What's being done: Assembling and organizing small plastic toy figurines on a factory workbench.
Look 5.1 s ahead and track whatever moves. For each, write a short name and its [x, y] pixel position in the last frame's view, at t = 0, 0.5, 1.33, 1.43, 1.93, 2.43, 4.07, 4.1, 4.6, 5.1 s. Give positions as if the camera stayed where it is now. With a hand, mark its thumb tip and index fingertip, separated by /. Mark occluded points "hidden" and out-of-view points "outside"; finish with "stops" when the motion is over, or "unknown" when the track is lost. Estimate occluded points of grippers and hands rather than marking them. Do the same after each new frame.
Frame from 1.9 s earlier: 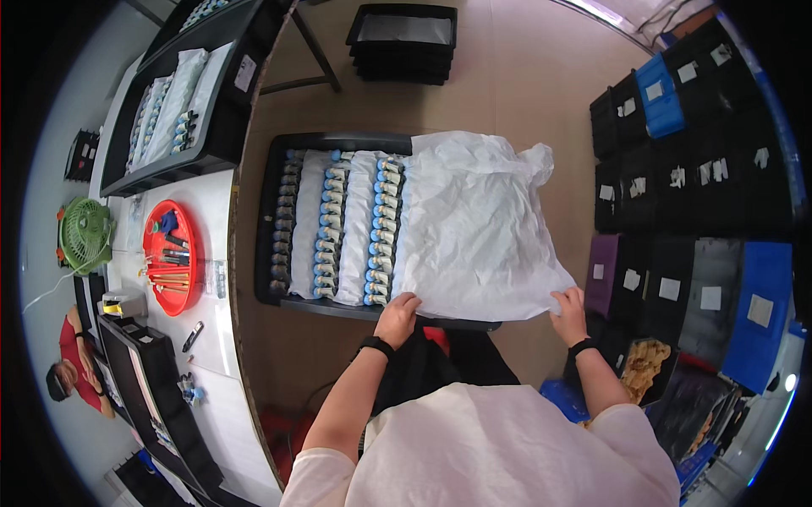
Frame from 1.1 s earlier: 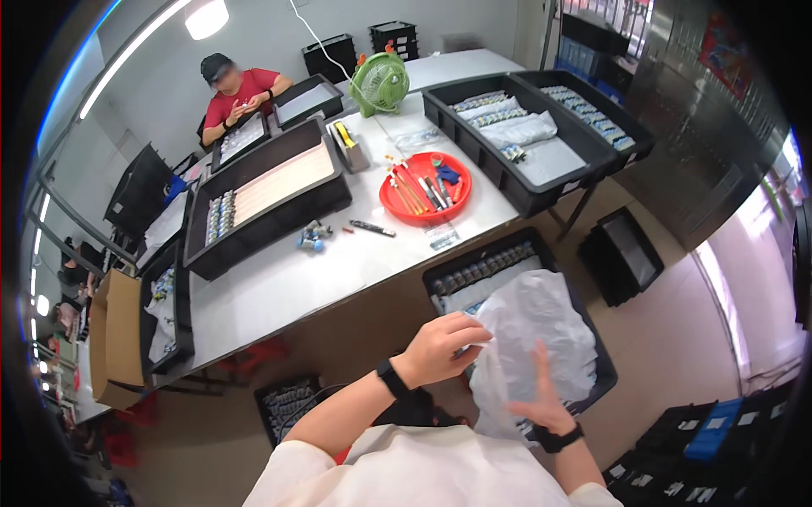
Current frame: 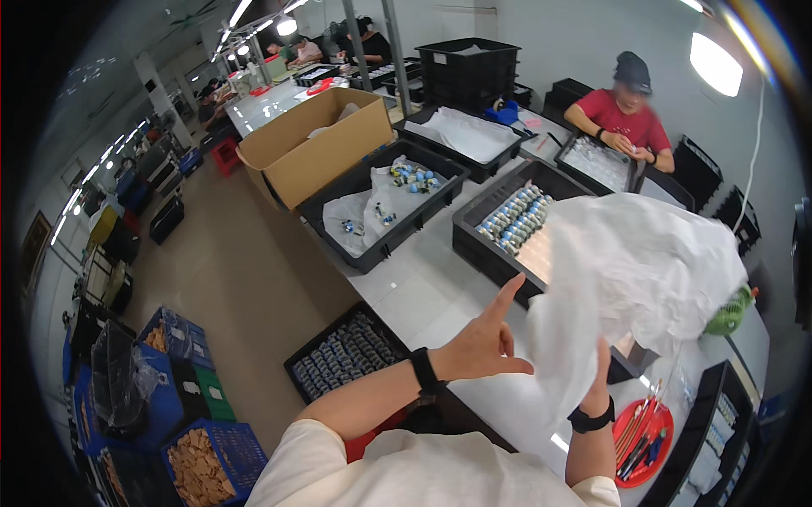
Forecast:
crumpled white paper sheet: [628, 279] [384, 115] [350, 113] [312, 145] stops
open cardboard box: [317, 142] [317, 142] [317, 142] [317, 142] [317, 142] [317, 142] [320, 144] [321, 144] [322, 158] [319, 163]
left hand: [529, 366]/[521, 279] [370, 117]/[361, 100] [341, 116]/[339, 113] [397, 104]/[398, 103] [479, 168]/[480, 162] [472, 169]/[473, 171] [303, 198]/[303, 197] [307, 200]/[307, 201] [313, 213]/[312, 209] [313, 216]/[311, 211]
right hand: [563, 346]/[569, 312] [570, 269]/[588, 236] [564, 262]/[569, 242] [563, 269]/[568, 250] [584, 354]/[594, 342] [577, 369]/[587, 360] [425, 144]/[416, 135] [411, 132]/[401, 123] [379, 103]/[377, 78] [378, 115]/[375, 104]

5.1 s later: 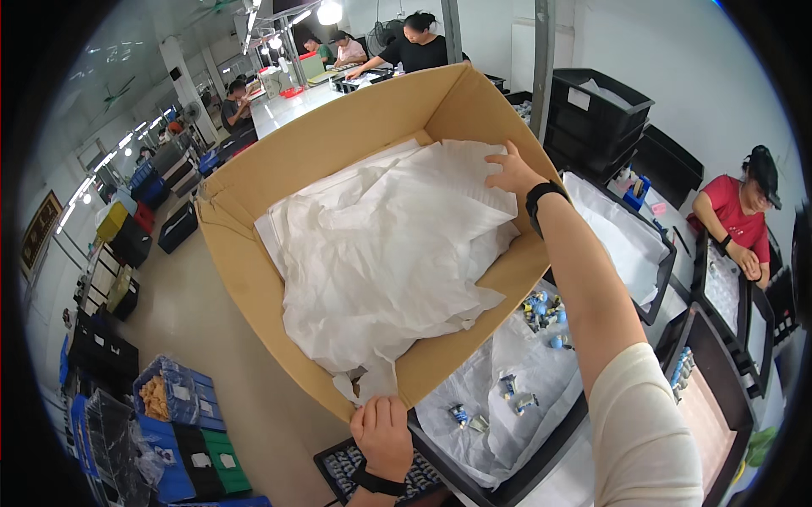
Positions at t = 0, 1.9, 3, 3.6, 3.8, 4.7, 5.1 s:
crumpled white paper sheet: [381, 260] [381, 260] [368, 269] [375, 260] [375, 260] [375, 260] [379, 242]
open cardboard box: [381, 241] [409, 224] [392, 243] stops
left hand: [399, 410]/[395, 399] [403, 389]/[405, 388] [410, 401]/[407, 382] [420, 405]/[418, 381] stops
right hand: [495, 180]/[489, 157] [764, 304]/[777, 294] [429, 230]/[401, 215] [407, 325]/[351, 283] [380, 309]/[340, 291] [368, 313]/[333, 301] [424, 213]/[390, 200]

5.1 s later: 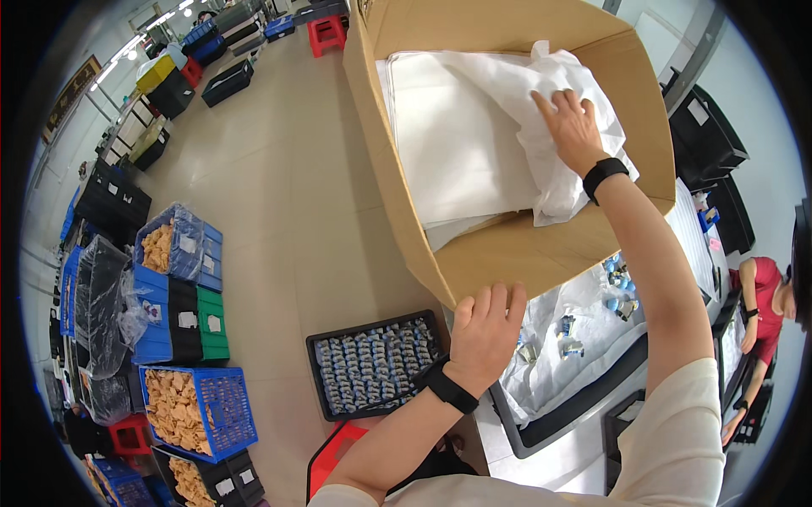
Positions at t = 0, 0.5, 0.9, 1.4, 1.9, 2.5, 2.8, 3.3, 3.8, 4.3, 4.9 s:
open cardboard box: [507, 146] [500, 150] [499, 145] [501, 145] [502, 145] [505, 143] [510, 142] [504, 126] [496, 110] [562, 146] [562, 146]
smooth white paper sheet: [457, 146] [457, 146] [445, 148] [446, 146] [451, 148] [455, 143] [460, 142] [455, 113] [694, 202] hidden hidden
left hand: [505, 313]/[516, 286] [501, 317]/[517, 288] [497, 317]/[516, 288] [498, 318]/[518, 291] [501, 315]/[517, 290] [499, 314]/[517, 287] [500, 314]/[517, 289] [492, 282]/[509, 264] [462, 192]/[472, 173] [691, 458]/[729, 426] unknown
right hand: [557, 129]/[530, 101] [448, 218]/[439, 177] [454, 212]/[443, 197] [449, 216]/[442, 206] [468, 196]/[460, 186] [473, 183]/[486, 175] [468, 177]/[481, 168] [449, 69]/[428, 76] unknown

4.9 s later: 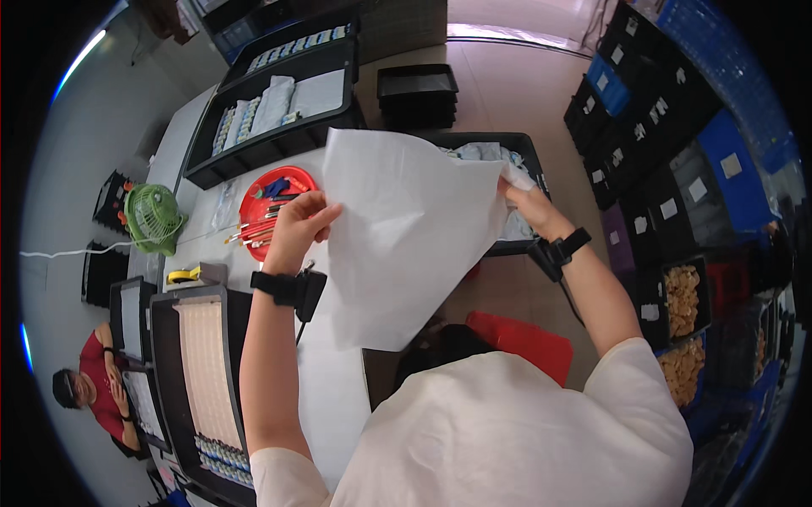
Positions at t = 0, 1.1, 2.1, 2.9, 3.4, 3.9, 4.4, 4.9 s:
smooth white paper sheet: [403, 228] [525, 175] [523, 192] [516, 182] [524, 192] [518, 188] [518, 191] [512, 189]
left hand: [335, 206]/[335, 202] [454, 170]/[453, 188] [497, 233]/[496, 229] [532, 244]/[514, 231] [530, 250]/[512, 240] [511, 251]/[502, 239] stops
right hand: [497, 178]/[486, 174] [589, 238]/[577, 221] [560, 169]/[563, 160] [489, 173]/[476, 161] [488, 183]/[479, 162] [508, 171]/[507, 152] [513, 171]/[518, 158] [519, 218]/[530, 204]

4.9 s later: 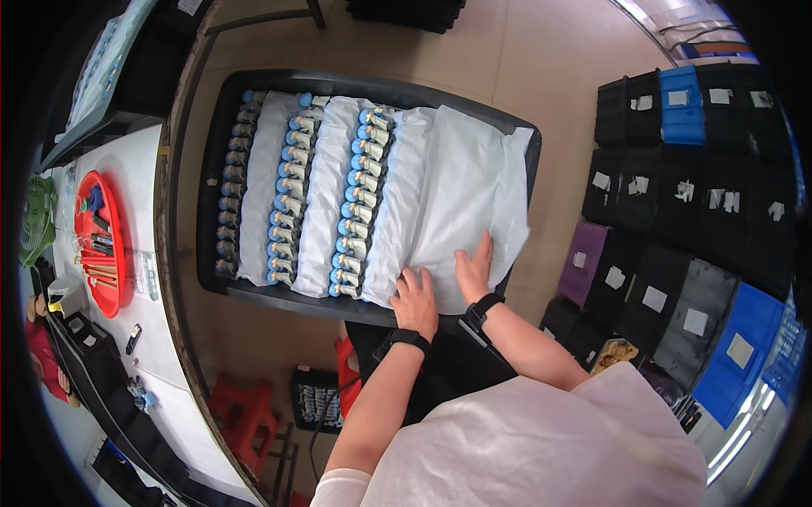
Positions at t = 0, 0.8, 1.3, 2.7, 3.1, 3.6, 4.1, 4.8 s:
bunch of blue-capped figurines: hidden hidden hidden [163, 442] [165, 440] [138, 442] [180, 438] [170, 424]
bunch of blue-capped figurines: hidden hidden hidden [171, 460] [171, 460] [166, 458] [175, 434] [176, 441]
left hand: [426, 300]/[421, 270] [423, 301]/[418, 277] [288, 387]/[280, 375] [265, 484]/[263, 482] [235, 498]/[233, 496] [164, 479]/[154, 473] [183, 457]/[166, 435] [174, 454]/[160, 442]
right hand: [460, 253]/[489, 231] [427, 279]/[444, 244] [406, 262]/[400, 249] [172, 443]/[162, 447] [173, 438]/[163, 444] [143, 441]/[135, 444] [181, 435]/[177, 444] [159, 438]/[149, 446]

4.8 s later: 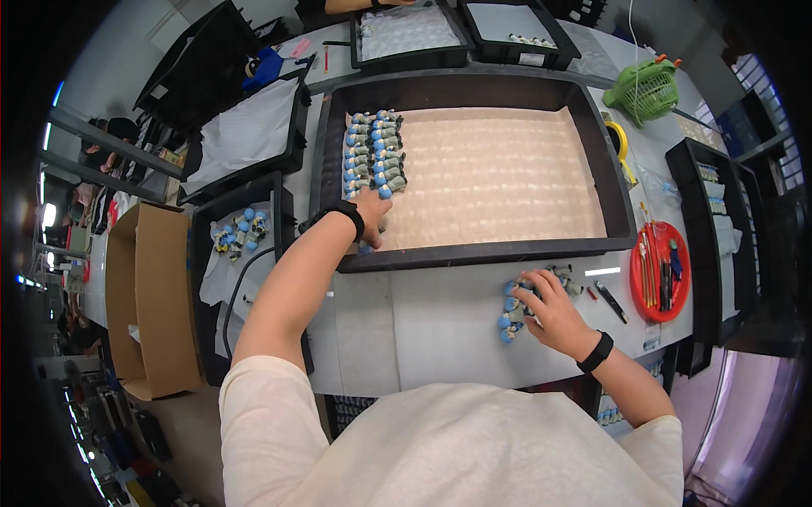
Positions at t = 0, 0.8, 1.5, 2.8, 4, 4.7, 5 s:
bunch of blue-capped figurines: [368, 234] [467, 316] [454, 320] stops
bunch of blue-capped figurines: [390, 175] [382, 177] [455, 169] [491, 324] stops
bunch of blue-capped figurines: [358, 171] [358, 171] [363, 184] [360, 178] [458, 306] stops
bunch of blue-capped figurines: [387, 131] [387, 131] [387, 131] [387, 131] [394, 131] [542, 157] [599, 299]
bunch of blue-capped figurines: [359, 129] [359, 129] [359, 129] [359, 129] [359, 129] [363, 127] [391, 121]
left hand: [371, 245]/[378, 214] [477, 344]/[491, 323] [359, 214]/[376, 163] [362, 197]/[367, 173] [384, 208]/[383, 174] [359, 147]/[368, 132] [391, 136]/[397, 113]
right hand: [535, 317]/[518, 293] [403, 193]/[375, 160] [468, 205]/[445, 155] [560, 341]/[565, 305] [401, 153]/[388, 122] [547, 186]/[542, 149] [592, 336]/[598, 293]

